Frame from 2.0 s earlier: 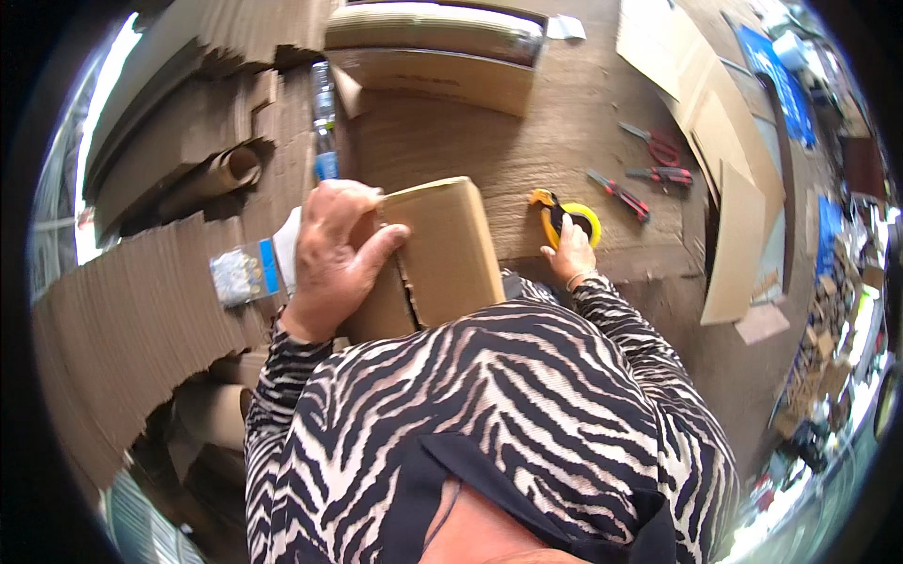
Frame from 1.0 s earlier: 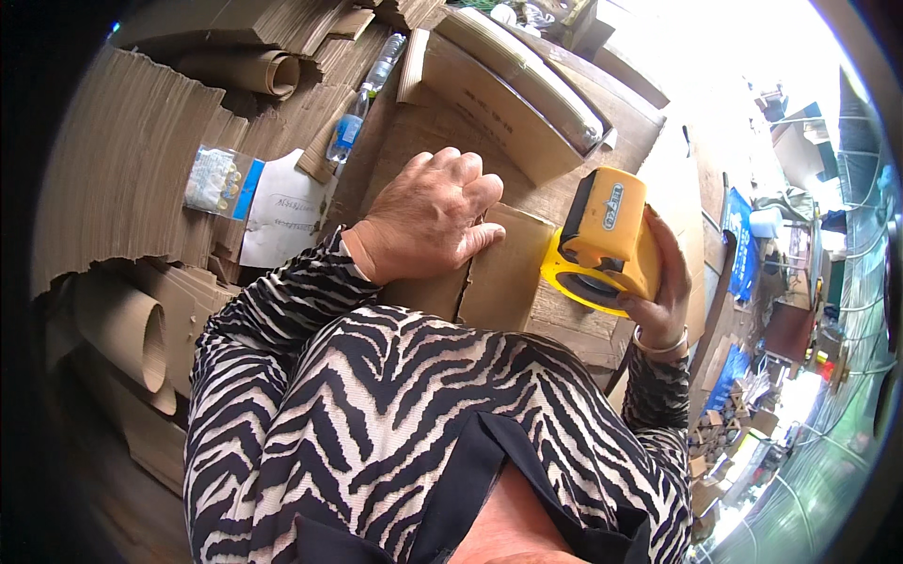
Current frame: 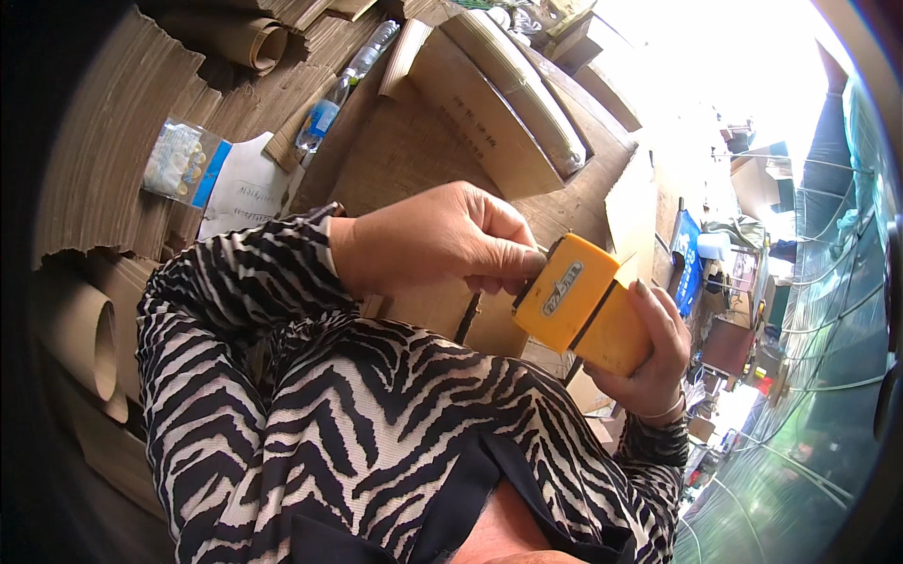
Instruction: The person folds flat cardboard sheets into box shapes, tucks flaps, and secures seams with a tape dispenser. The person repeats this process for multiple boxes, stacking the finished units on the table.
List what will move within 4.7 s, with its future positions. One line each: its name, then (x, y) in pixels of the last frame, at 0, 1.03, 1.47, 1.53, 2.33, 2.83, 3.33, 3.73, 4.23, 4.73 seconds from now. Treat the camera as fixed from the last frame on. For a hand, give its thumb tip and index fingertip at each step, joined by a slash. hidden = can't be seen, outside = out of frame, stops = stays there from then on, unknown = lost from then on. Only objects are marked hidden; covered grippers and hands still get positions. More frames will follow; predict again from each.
taped brown cardboard box: (459, 310) (459, 310) (459, 310) (459, 310) (459, 280) (488, 277) (498, 289) stops
yellow tape dispenser: (590, 307) (556, 266) (563, 272) (563, 274) (559, 277) (585, 308) (586, 324) (574, 327) (527, 297) (516, 289)
left hand: (539, 258)/(529, 281) (341, 170)/(337, 185) (409, 208)/(404, 207) (404, 213)/(392, 204) (473, 234)/(494, 216) (470, 248)/(496, 225) (503, 288)/(545, 266) (502, 299)/(531, 272) (499, 307)/(540, 277) (496, 312)/(534, 289)
right hand: (591, 351)/(629, 278) (593, 322)/(592, 223) (596, 321)/(596, 233) (596, 322)/(596, 234) (586, 329)/(595, 245) (598, 346)/(609, 293) (598, 354)/(613, 311) (585, 351)/(598, 317) (532, 317)/(545, 280) (531, 303)/(517, 274)

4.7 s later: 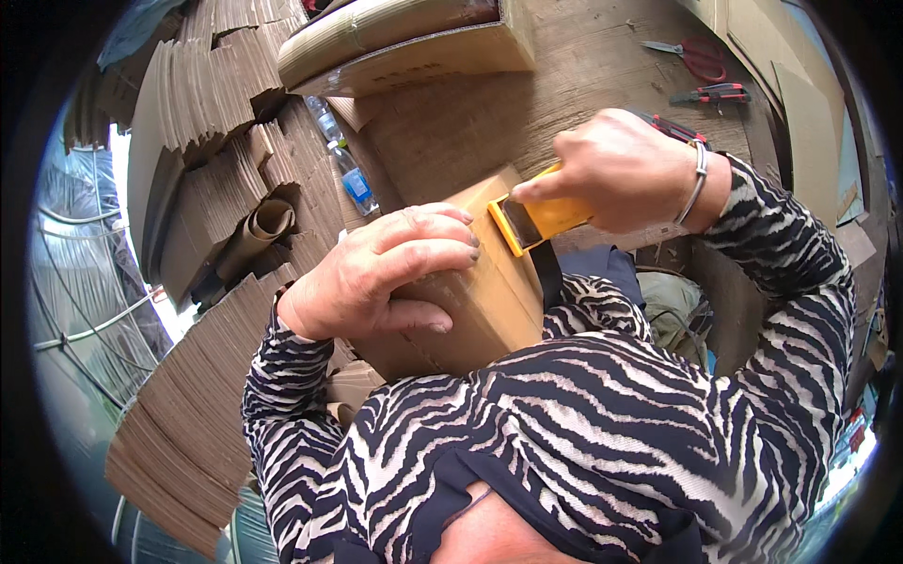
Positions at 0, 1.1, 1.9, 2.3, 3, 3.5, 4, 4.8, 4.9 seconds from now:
taped brown cardboard box: (454, 289) (402, 312) (402, 312) (402, 312) (402, 312) (402, 312) (385, 278) (369, 294) (373, 291)
yellow tape dispenser: (543, 211) (558, 100) (468, 365) (575, 339) (541, 316) (537, 291) (510, 303) (510, 316) (524, 319)
left hand: (447, 322)/(469, 262) (431, 270)/(378, 177) (322, 380)/(355, 363) (323, 359)/(336, 362) (397, 297)/(422, 286) (410, 353)/(348, 293) (446, 326)/(406, 291) (478, 325)/(424, 261) (478, 324)/(439, 264)
right hand: (587, 203)/(525, 197) (588, 112)/(594, 30) (550, 351)/(434, 419) (647, 361)/(560, 349) (603, 333)/(521, 314) (598, 312)/(523, 281) (578, 319)/(495, 300) (569, 327)/(496, 305) (585, 328)/(516, 308)

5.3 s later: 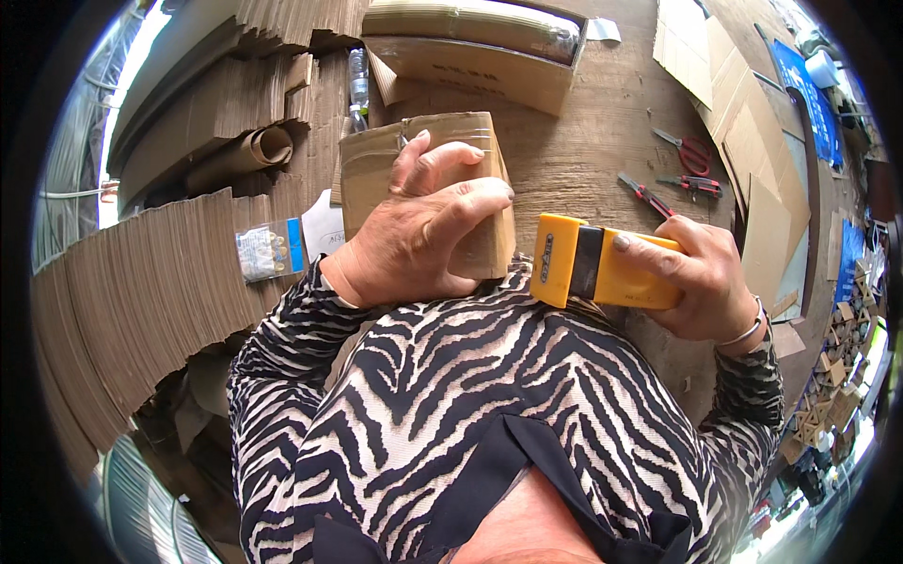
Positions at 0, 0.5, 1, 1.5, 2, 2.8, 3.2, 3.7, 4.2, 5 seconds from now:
taped brown cardboard box: (426, 197) (448, 171) (463, 174) (442, 167) (449, 159) (387, 182) (403, 199) (398, 214) (382, 239) (382, 239)
yellow tape dispenser: (604, 265) (537, 224) (534, 228) (559, 177) (551, 186) (607, 214) (617, 177) (616, 169) (534, 253) (573, 216)
left hand: (475, 271)/(514, 199) (449, 244)/(496, 217) (457, 245)/(495, 219) (460, 232)/(496, 167) (442, 193)/(472, 120) (344, 200)/(303, 154) (391, 259)/(375, 172) (414, 279)/(400, 165) (348, 196)/(403, 187) (283, 191)/(292, 196)
right hand: (629, 290)/(615, 243) (559, 253)/(540, 202) (570, 236)/(527, 213) (573, 193)/(590, 138) (561, 197)/(585, 155) (611, 218)/(633, 192) (622, 194)/(648, 151) (629, 208)/(658, 145) (576, 279)/(552, 246) (622, 267)/(579, 189)

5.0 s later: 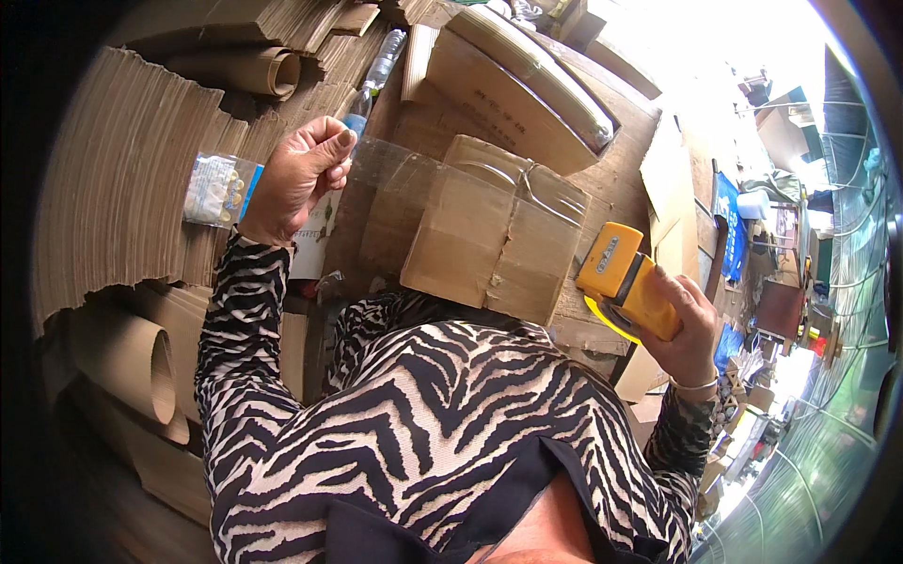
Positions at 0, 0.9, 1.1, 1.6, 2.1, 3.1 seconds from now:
taped brown cardboard box: (497, 233) (497, 233) (497, 233) (513, 245) (532, 233) (550, 214)
yellow tape dispenser: (625, 282) (603, 291) (606, 289) (606, 276) (588, 259) (569, 215)
left hand: (347, 131)/(348, 142) (399, 180)/(393, 153) (429, 187)/(434, 157) (548, 314)/(567, 198) (529, 292)/(551, 181) (536, 195)/(539, 134)
right hand: (638, 324)/(651, 269) (610, 320)/(625, 271) (612, 319)/(627, 271) (620, 306)/(632, 261) (594, 286)/(608, 247) (574, 226)/(584, 194)

